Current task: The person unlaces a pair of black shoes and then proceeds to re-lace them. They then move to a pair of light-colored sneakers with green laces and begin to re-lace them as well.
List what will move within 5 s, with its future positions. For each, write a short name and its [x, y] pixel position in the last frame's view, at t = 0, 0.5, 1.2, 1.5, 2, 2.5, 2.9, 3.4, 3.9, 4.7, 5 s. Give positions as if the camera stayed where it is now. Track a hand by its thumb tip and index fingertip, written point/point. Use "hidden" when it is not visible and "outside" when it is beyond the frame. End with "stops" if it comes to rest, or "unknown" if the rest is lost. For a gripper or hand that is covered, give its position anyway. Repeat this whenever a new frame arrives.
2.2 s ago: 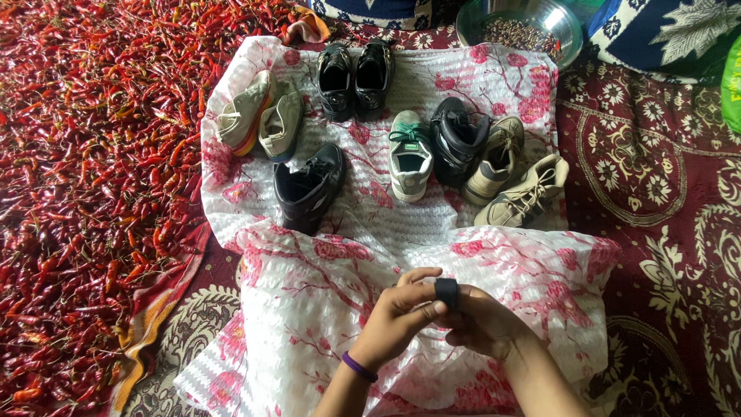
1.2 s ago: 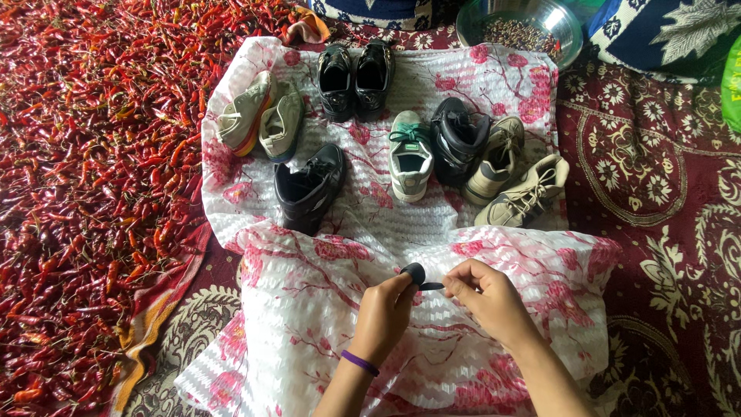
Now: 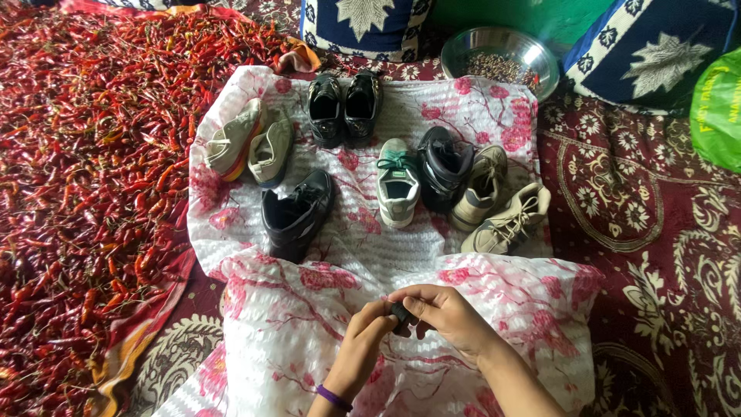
black shoelace: [401, 315] [400, 317] [407, 327] [408, 306] [410, 277] [405, 300] [404, 308] [398, 305] [386, 177] hidden hidden
left hand: [391, 318]/[403, 315] [386, 314]/[402, 316] [393, 310]/[386, 315] [380, 295]/[387, 291] [384, 294]/[384, 292] [387, 291]/[386, 279] [391, 299]/[398, 291] [387, 306]/[382, 282] [363, 191]/[355, 178] [381, 181]/[366, 158] [371, 197]/[359, 177]
right hand: [405, 300]/[391, 301] [410, 316]/[395, 307] [419, 327]/[411, 312] [420, 303]/[411, 294] [423, 277]/[415, 265] [416, 299]/[405, 289] [414, 311]/[403, 285] [405, 307]/[396, 297] [393, 177]/[390, 175] [376, 96]/[369, 92] [387, 122]/[384, 121]

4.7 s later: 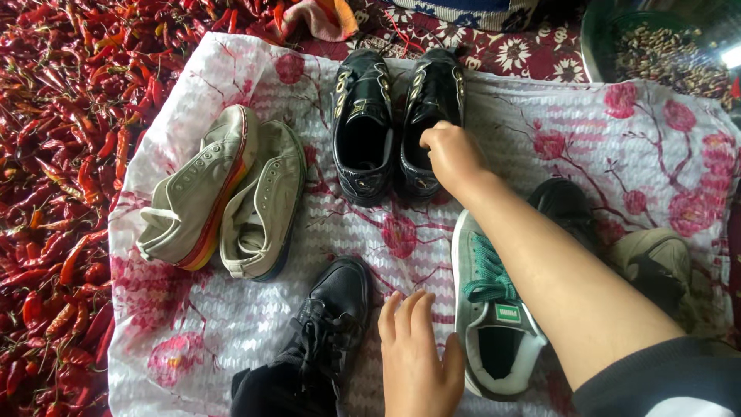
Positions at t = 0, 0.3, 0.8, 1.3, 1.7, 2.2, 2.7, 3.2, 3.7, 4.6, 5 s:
light grey and green sneaker: [496, 303] [496, 303] [468, 325] outside outside outside outside outside outside outside outside
green shoelace: [491, 278] [491, 278] [491, 278] outside outside outside [434, 411] outside [440, 407] [410, 410] [413, 401]
left hand: [451, 339]/[426, 295] [425, 343]/[406, 305] outside/[420, 393] outside outside outside outside outside outside/[434, 404] [420, 405]/[420, 404] [417, 399]/[422, 399]
right hand: [434, 148]/[424, 140] [455, 205]/[449, 201] [440, 394]/[453, 367] outside outside outside [449, 379]/[444, 385] [440, 381]/[434, 384] [453, 372]/[442, 376] outside/[438, 403] [438, 387]/[427, 388]

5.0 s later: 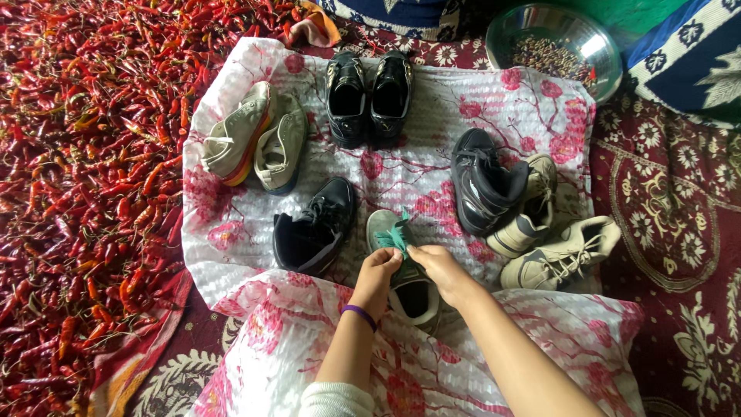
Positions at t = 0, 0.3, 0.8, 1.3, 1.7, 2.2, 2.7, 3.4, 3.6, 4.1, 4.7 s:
green shoelace: [395, 237] [411, 242] [399, 240] [402, 246] [414, 249] [396, 240] [411, 250] [404, 240] [397, 237] [395, 239] [386, 237]
left hand: [399, 253]/[402, 255] [395, 251]/[398, 254] [399, 254]/[401, 254] [385, 237]/[359, 215] [403, 267]/[392, 250] [399, 259]/[388, 258] [378, 256]/[374, 260] [407, 265]/[407, 248] [412, 261]/[409, 255] [404, 259]/[403, 259] [410, 261]/[401, 258]
right hand: [414, 249]/[407, 254] [474, 231]/[469, 236] [411, 269]/[413, 258] [470, 240]/[464, 242] [527, 223]/[524, 221] [418, 264]/[417, 250] [484, 247]/[478, 252] [432, 267]/[440, 251] [423, 265]/[428, 252] [425, 261]/[431, 258] [420, 263]/[428, 261]

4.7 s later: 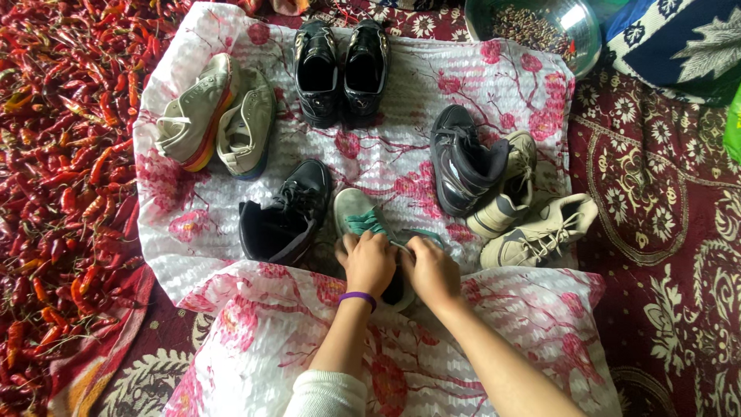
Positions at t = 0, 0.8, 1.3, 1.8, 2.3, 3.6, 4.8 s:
light grey and green sneaker: [373, 248] [384, 247] [386, 247] [384, 246] [383, 246] [383, 244] [401, 242]
green shoelace: [367, 225] [378, 223] [380, 224] [378, 226] [380, 227] [380, 228] [394, 225]
left hand: [393, 249]/[383, 246] [395, 249]/[389, 250] [397, 249]/[385, 238] [395, 247]/[391, 256] [397, 255]/[392, 249] [400, 255]/[394, 264] [385, 252]/[376, 259]

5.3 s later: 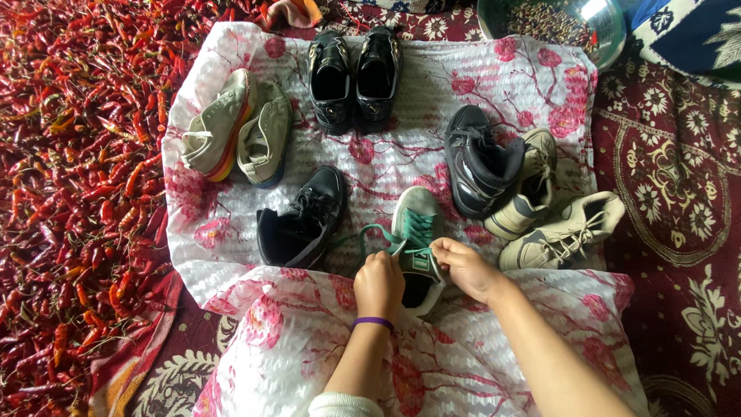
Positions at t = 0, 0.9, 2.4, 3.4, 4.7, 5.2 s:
right hand: [433, 246]/[429, 251] [418, 265]/[420, 254] [407, 264]/[410, 255] [459, 273]/[468, 277] [399, 246]/[402, 242] [411, 254]/[417, 245]

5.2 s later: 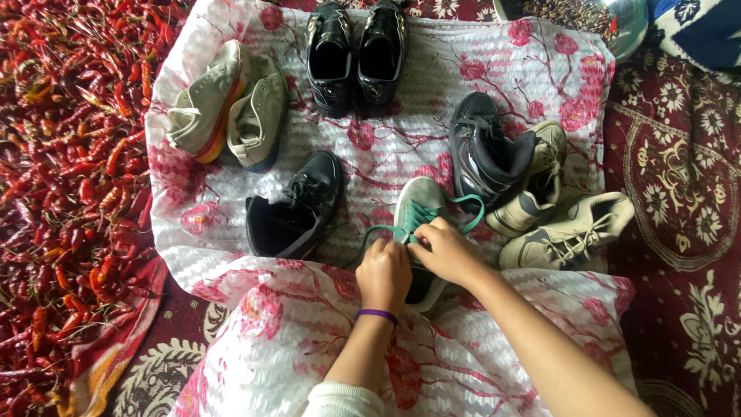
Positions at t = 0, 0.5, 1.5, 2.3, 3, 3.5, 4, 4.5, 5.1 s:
green shoelace: [419, 220] [421, 219] [419, 220] [426, 228] [424, 219] [429, 225] [437, 228] [433, 220] [430, 219]
left hand: [401, 246]/[397, 258] [402, 247]/[398, 260] [400, 247]/[397, 257] [396, 243]/[395, 253] [398, 247]/[395, 254] [395, 247]/[394, 252] [409, 244]/[414, 223] [415, 235]/[417, 232] [422, 234]/[415, 231]
right hand: [416, 247]/[422, 238] [420, 242]/[429, 252] [416, 246]/[423, 251] [422, 293]/[432, 294] [405, 242]/[412, 242] [421, 266]/[426, 266] [478, 223]/[483, 215] [432, 261]/[450, 247] [441, 255]/[445, 249]

